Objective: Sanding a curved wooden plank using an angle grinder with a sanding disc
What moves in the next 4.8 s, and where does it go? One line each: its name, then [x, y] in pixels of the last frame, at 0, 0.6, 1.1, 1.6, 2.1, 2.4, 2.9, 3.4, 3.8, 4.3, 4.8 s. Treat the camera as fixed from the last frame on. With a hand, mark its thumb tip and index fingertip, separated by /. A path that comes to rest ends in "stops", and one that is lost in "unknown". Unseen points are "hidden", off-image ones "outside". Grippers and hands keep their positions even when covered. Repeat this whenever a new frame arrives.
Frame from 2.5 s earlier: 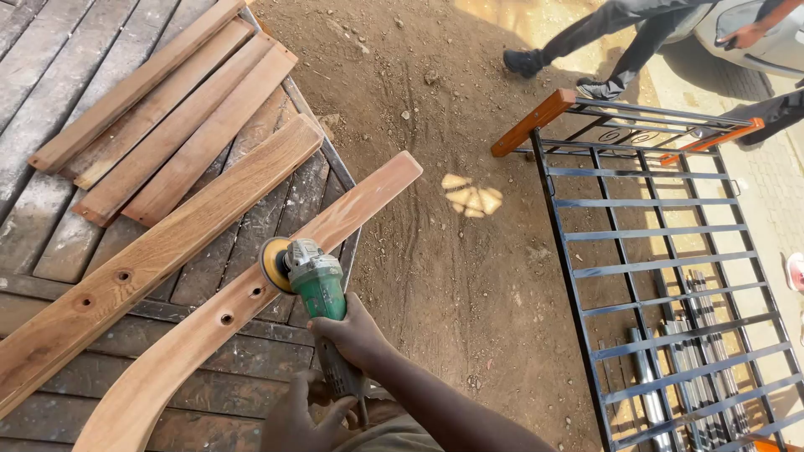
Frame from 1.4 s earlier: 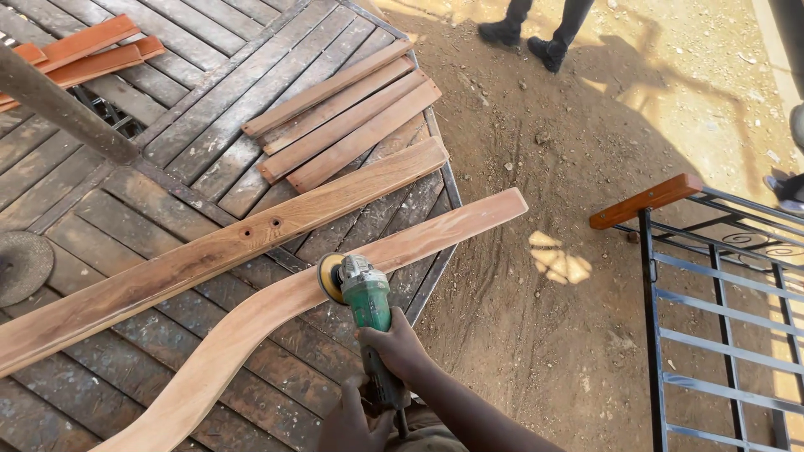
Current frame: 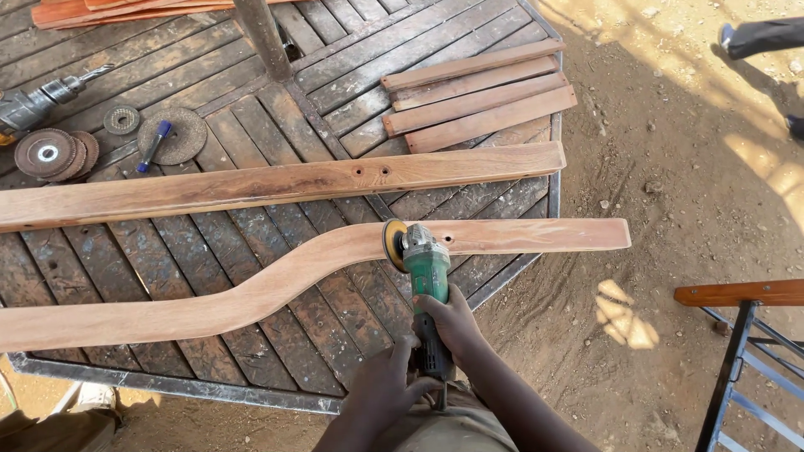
green angle grinder with yellow sanding disc: [427, 281] [428, 275] [442, 259] [424, 262] [572, 261] [491, 269] [526, 279] [451, 289] [521, 280] [473, 275] [587, 288]
left hand: [441, 384]/[416, 347] [439, 384]/[418, 347] [334, 264]/[317, 269] [338, 253]/[304, 254] [339, 254]/[305, 255] [340, 256]/[305, 254] [338, 256]/[306, 255] [340, 256]/[305, 253] [336, 257]/[306, 254] stops
right hand: [417, 298]/[428, 294] [415, 296]/[428, 290] [419, 280]/[448, 273] [419, 297]/[443, 268] [571, 260]/[586, 277] [474, 302]/[499, 290] [509, 302]/[537, 297] [444, 323]/[468, 295] [501, 304]/[535, 293] [461, 304]/[489, 284] [567, 307]/[600, 303]

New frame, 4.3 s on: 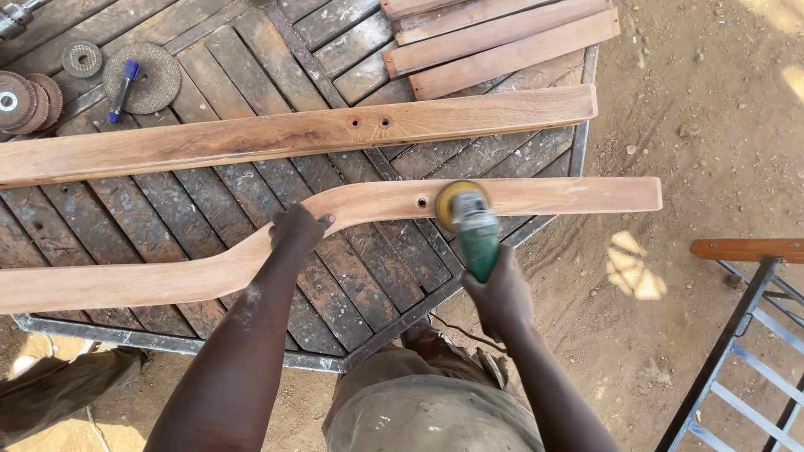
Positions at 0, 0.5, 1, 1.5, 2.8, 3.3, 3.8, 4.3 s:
green angle grinder with yellow sanding disc: [477, 245] [602, 260] [502, 250] [640, 257] [466, 213] [629, 226] [457, 229] [611, 234]
right hand: [462, 276]/[494, 254] [578, 279]/[614, 275] [495, 287]/[521, 260] [613, 270]/[654, 271] [464, 253]/[485, 224] [605, 241]/[645, 247] [454, 267]/[479, 236] [581, 246]/[624, 254]

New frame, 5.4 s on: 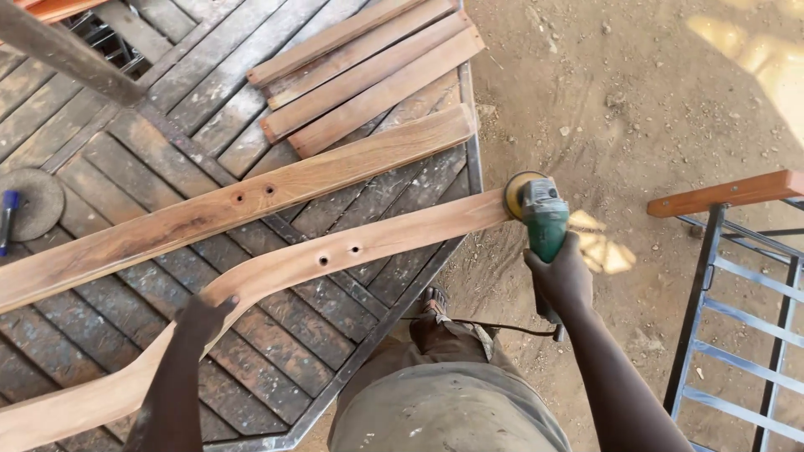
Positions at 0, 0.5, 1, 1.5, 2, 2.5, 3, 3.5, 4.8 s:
green angle grinder with yellow sanding disc: [545, 234] [562, 225] [518, 219] [576, 213] [555, 220] [510, 230] [585, 228] [572, 236] [525, 250]
left hand: [243, 295]/[212, 296] [340, 238]/[278, 257] [340, 238]/[276, 260] [348, 233]/[281, 263] [327, 238]/[277, 257] [332, 239]/[277, 258] stops
right hand: [524, 252]/[559, 241] [539, 254]/[576, 235] [515, 254]/[536, 223] [556, 235]/[590, 222] [541, 248]/[571, 226] [506, 262]/[529, 231] [565, 253]/[599, 237] [556, 264]/[589, 243] [520, 282]/[543, 252]

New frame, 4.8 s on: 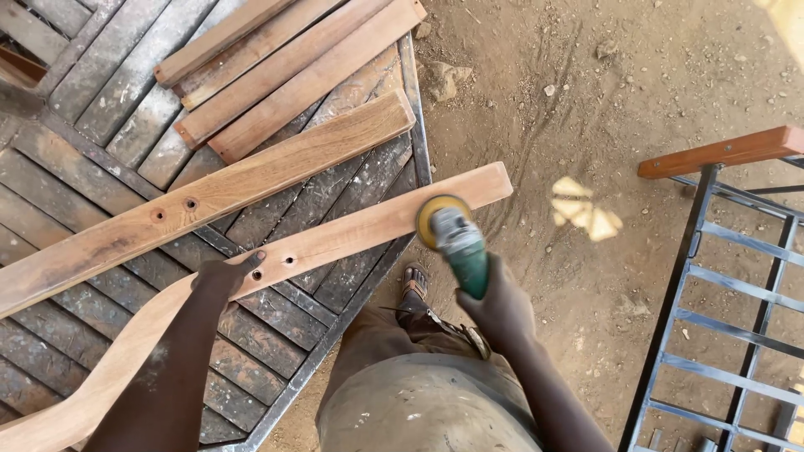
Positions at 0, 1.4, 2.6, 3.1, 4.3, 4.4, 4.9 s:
green angle grinder with yellow sanding disc: [465, 257] [554, 234] [445, 241] [529, 219] [437, 262] [453, 252] [517, 234]
right hand: [457, 294]/[485, 257] [527, 251]/[569, 241] [442, 278]/[465, 233] [504, 245]/[549, 227] [437, 299]/[460, 256] [451, 290]/[475, 253] [496, 260]/[537, 244]

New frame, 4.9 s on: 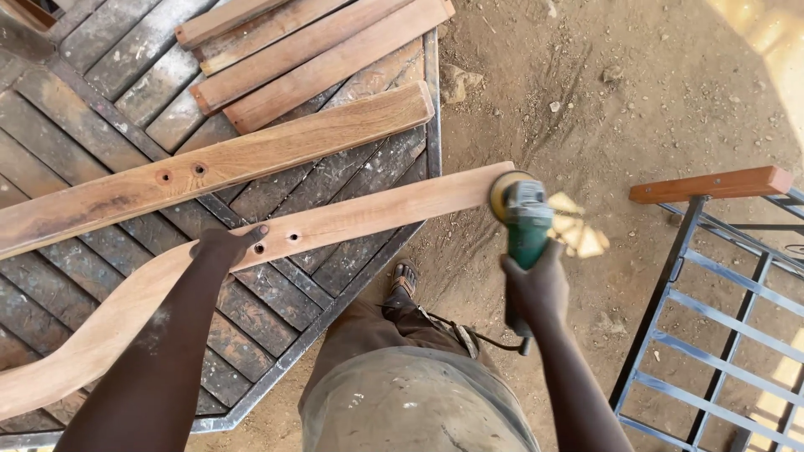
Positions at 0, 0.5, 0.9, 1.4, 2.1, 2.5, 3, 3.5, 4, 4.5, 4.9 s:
green angle grinder with yellow sanding disc: [525, 236] [479, 221] [544, 227] [271, 286] [376, 268] [235, 290] [529, 227] [378, 244] [59, 359] [313, 287] [96, 323]
left hand: [265, 224]/[217, 238] [273, 237]/[225, 239] [261, 236]/[227, 240] [130, 339]/[95, 353] [127, 342]/[87, 350] [127, 341]/[87, 347] [135, 343]/[89, 341] [106, 366]/[83, 372] [32, 398]/outside [33, 396]/outside [23, 401]/outside
right hand: [502, 259]/[542, 248] [466, 255]/[495, 230] [514, 240]/[562, 238] [275, 327]/[295, 278] [351, 292]/[394, 277] [247, 333]/[264, 284] [505, 239]/[549, 241] [355, 272]/[397, 256] [76, 398]/[89, 348] [286, 302]/[335, 293] [97, 367]/[127, 320]

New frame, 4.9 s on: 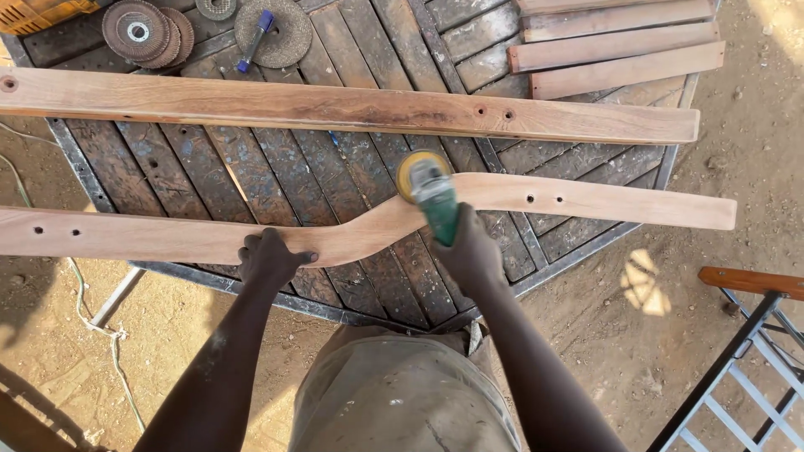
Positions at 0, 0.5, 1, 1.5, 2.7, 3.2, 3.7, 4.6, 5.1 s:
green angle grinder with yellow sanding disc: [438, 208] [575, 237] [466, 249] [600, 265] [567, 238] [450, 223] [485, 233] [456, 242] [439, 253]
left hand: [319, 255]/[271, 240] [317, 244]/[271, 241] [319, 243]/[269, 241] [314, 242]/[269, 241] [318, 242]/[266, 241] [270, 253]/[218, 250] [265, 247]/[221, 251] [250, 251]/[223, 250] [252, 254]/[217, 253]
right hand: [432, 245]/[458, 216] [550, 255]/[584, 253] [457, 281]/[485, 258] [571, 276]/[611, 281] [540, 253]/[575, 254] [443, 259]/[471, 233] [459, 261]/[496, 248] [435, 277]/[472, 255] [426, 288]/[458, 263]

